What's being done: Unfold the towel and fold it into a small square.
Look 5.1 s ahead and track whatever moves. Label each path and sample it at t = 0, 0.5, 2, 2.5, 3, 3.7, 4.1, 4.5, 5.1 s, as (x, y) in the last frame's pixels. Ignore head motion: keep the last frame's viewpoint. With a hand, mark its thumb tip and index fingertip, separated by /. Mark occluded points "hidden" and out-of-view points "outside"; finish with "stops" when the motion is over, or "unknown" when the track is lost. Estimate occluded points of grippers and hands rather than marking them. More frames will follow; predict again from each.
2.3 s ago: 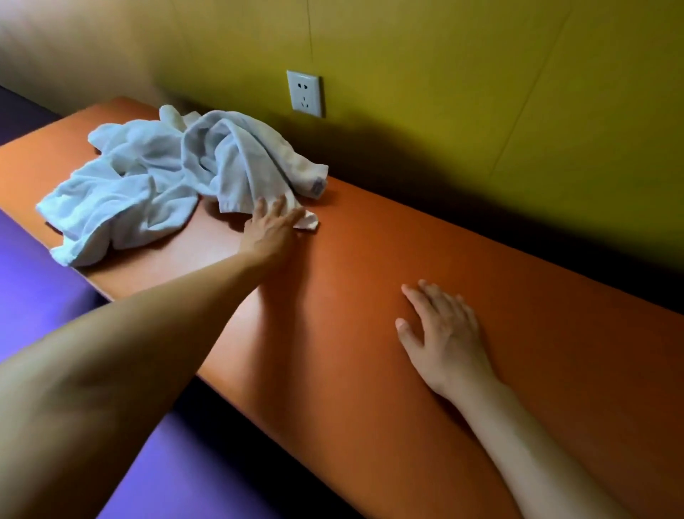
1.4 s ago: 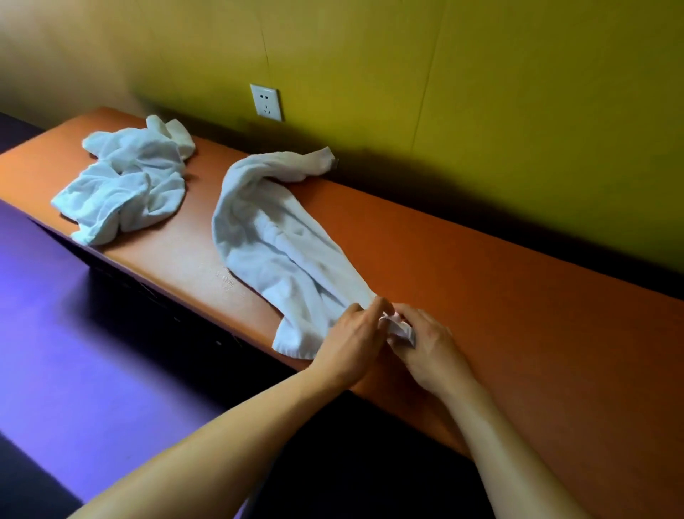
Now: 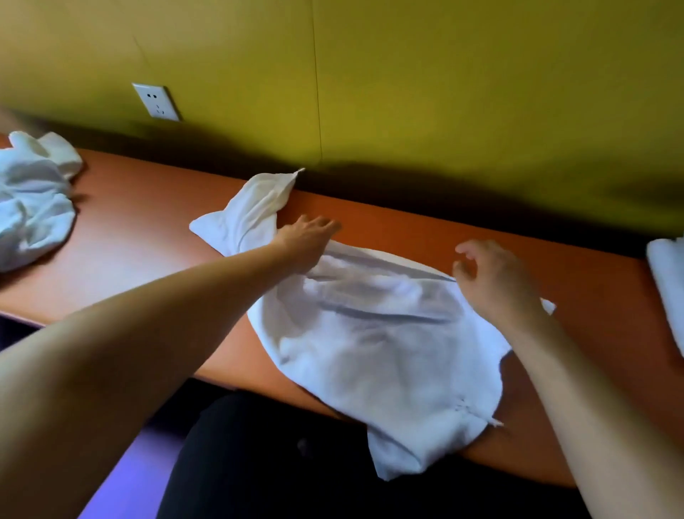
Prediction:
white towel with embossed lettering: (374, 337) (356, 335) hidden (349, 288) (355, 284) (363, 292) (352, 288) (367, 294) (366, 291)
left hand: (316, 245)/(338, 224) (240, 244)/(238, 235) unknown
right hand: (460, 262)/(458, 249) (475, 304)/(483, 288) unknown

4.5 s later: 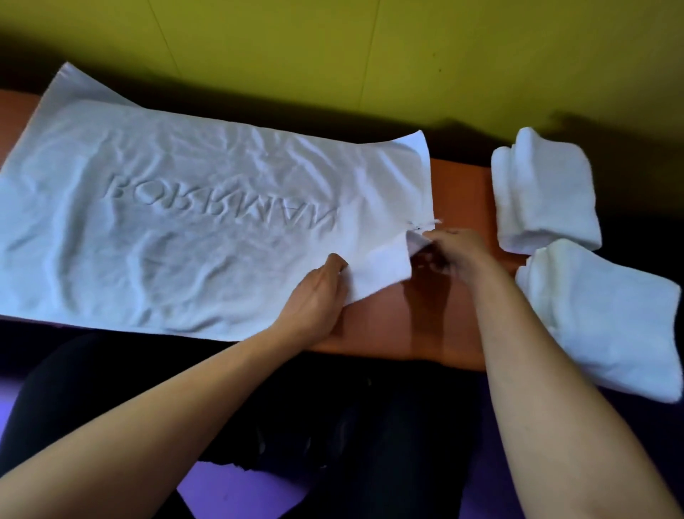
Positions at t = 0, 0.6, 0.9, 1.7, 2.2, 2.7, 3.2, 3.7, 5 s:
white towel with embossed lettering: (214, 219) (222, 218) (226, 224) (285, 240) (190, 229) (141, 242) (158, 235) (157, 236) (180, 243)
left hand: (339, 279)/(339, 274) (382, 316)/(380, 295) (389, 312)/(383, 312) (428, 338)/(403, 346) (87, 280)/(97, 319) outside (9, 294)/outside (19, 289)/(22, 300) (8, 184)/(20, 201)
right hand: (422, 240)/(423, 240) (419, 185)/(432, 188) (412, 177)/(427, 183) (494, 132)/(501, 140) (273, 39)/(273, 43) (118, 54)/(120, 72) (236, 244)/(241, 240) (261, 320)/(269, 326) (307, 175)/(313, 191)

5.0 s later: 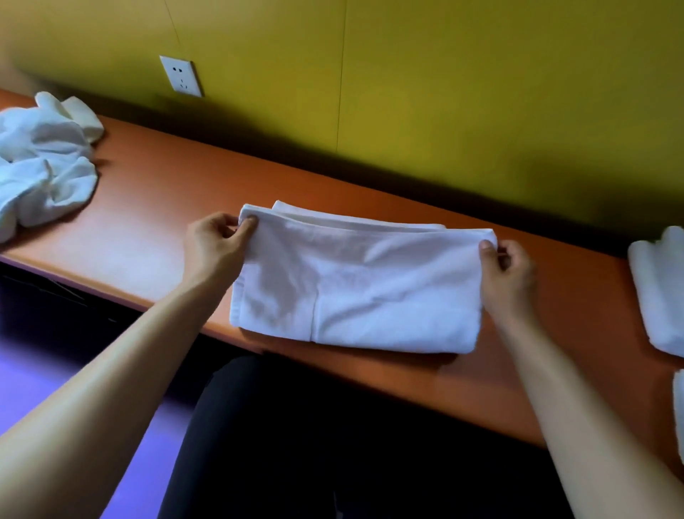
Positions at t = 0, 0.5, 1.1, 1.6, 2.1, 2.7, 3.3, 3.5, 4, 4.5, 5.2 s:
white towel with embossed lettering: (361, 284) (356, 284) (373, 286) (391, 295) (393, 289) (394, 315) (402, 321) (401, 305) (395, 312) (413, 324) (411, 342)
left hand: (252, 216)/(250, 229) (280, 216)/(267, 210) (357, 299)/(363, 274) (365, 297)/(374, 279) (363, 394)/(385, 348) (347, 335)/(332, 346) (356, 330)/(349, 325) (358, 295)/(343, 306) (346, 293)/(327, 300) (390, 357)/(373, 377) (397, 346)/(376, 339)
right hand: (486, 242)/(483, 257) (443, 234)/(449, 235) (428, 287)/(430, 265) (429, 350)/(449, 334) (422, 357)/(444, 330) (474, 367)/(483, 356) (470, 323)/(480, 317) (470, 290)/(479, 293) (482, 322)/(493, 334) (498, 346)/(520, 352) (473, 368)/(490, 362)

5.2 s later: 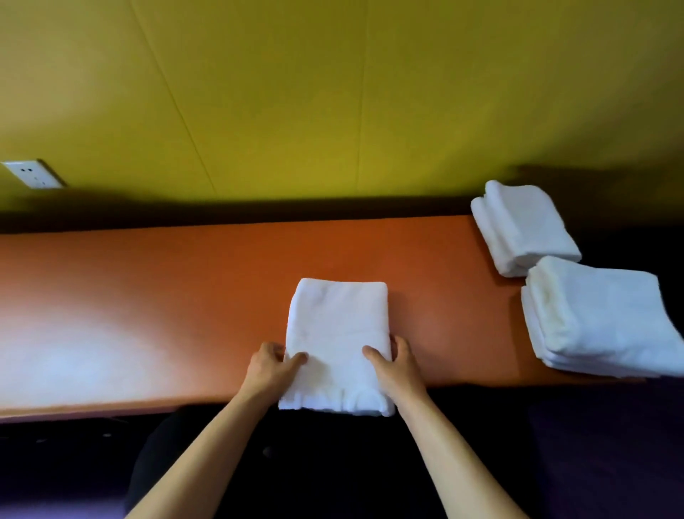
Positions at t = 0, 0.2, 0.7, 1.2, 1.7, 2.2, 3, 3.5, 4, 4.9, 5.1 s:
white towel with embossed lettering: (338, 342) (340, 356) (410, 281) (518, 191) (508, 214) (518, 200) stops
plain white towel: hidden hidden hidden hidden hidden hidden outside outside outside (14, 342) (93, 324)
left hand: (302, 355)/(286, 356) (322, 359)/(314, 372) (429, 283)/(420, 268) (545, 189)/(507, 171) (524, 230)/(515, 211) (464, 255)/(462, 229) (182, 333)/(173, 312) outside outside (113, 350)/(121, 342) (176, 342)/(183, 332)
right hand: (364, 349)/(383, 338) (377, 346)/(389, 337) (486, 272)/(498, 252) (587, 180)/(597, 167) (558, 218)/(559, 209) (500, 236)/(498, 218) (241, 296)/(236, 272) (53, 332)/(42, 312) (80, 331)/(71, 310) (164, 331)/(157, 305) (210, 331)/(201, 299)

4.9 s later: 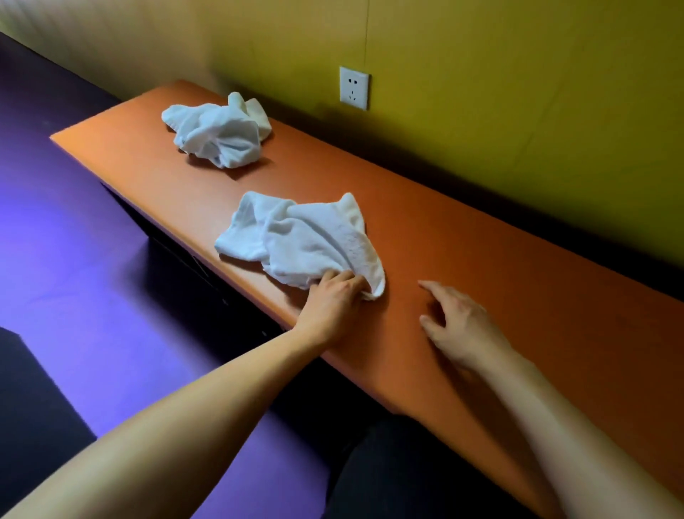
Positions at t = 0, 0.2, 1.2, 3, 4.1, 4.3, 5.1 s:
plain white towel: (302, 241) (380, 270) outside hidden (577, 384) (556, 385) (605, 389)
left hand: (357, 297)/(365, 292) (429, 337)/(437, 329) outside outside (455, 227)/(460, 199) (504, 271)/(507, 249) outside
right hand: (420, 314)/(421, 278) (474, 353)/(480, 306) outside unknown

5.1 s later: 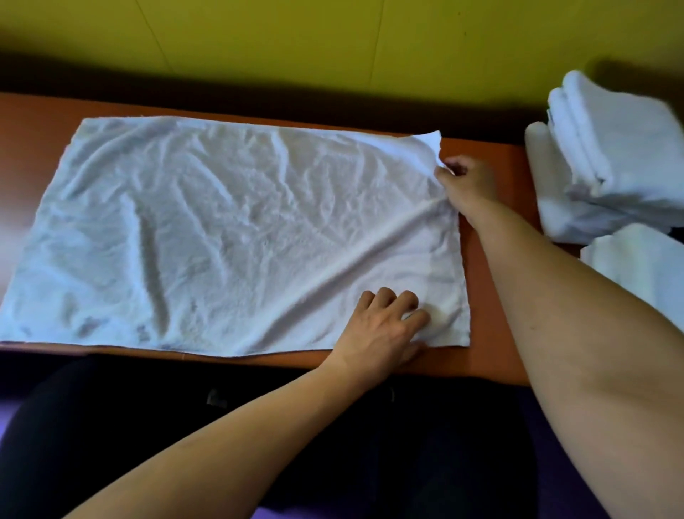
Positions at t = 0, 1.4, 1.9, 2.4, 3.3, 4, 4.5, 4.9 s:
plain white towel: (251, 235) (101, 248) (113, 248) (121, 251) (127, 351) (174, 279) (195, 269) (214, 261)
left hand: (416, 345)/(413, 324) outside outside (4, 314)/outside (2, 441)/(11, 425) (12, 248)/(27, 281) (135, 274)/(125, 242) (213, 324)/(216, 292)
right hand: (436, 168)/(443, 162) (61, 41)/(76, 46) (164, 221)/(163, 218) (238, 321)/(249, 325) (298, 415)/(317, 368) (288, 188)/(292, 202) (292, 210)/(285, 194) (273, 271)/(282, 249)

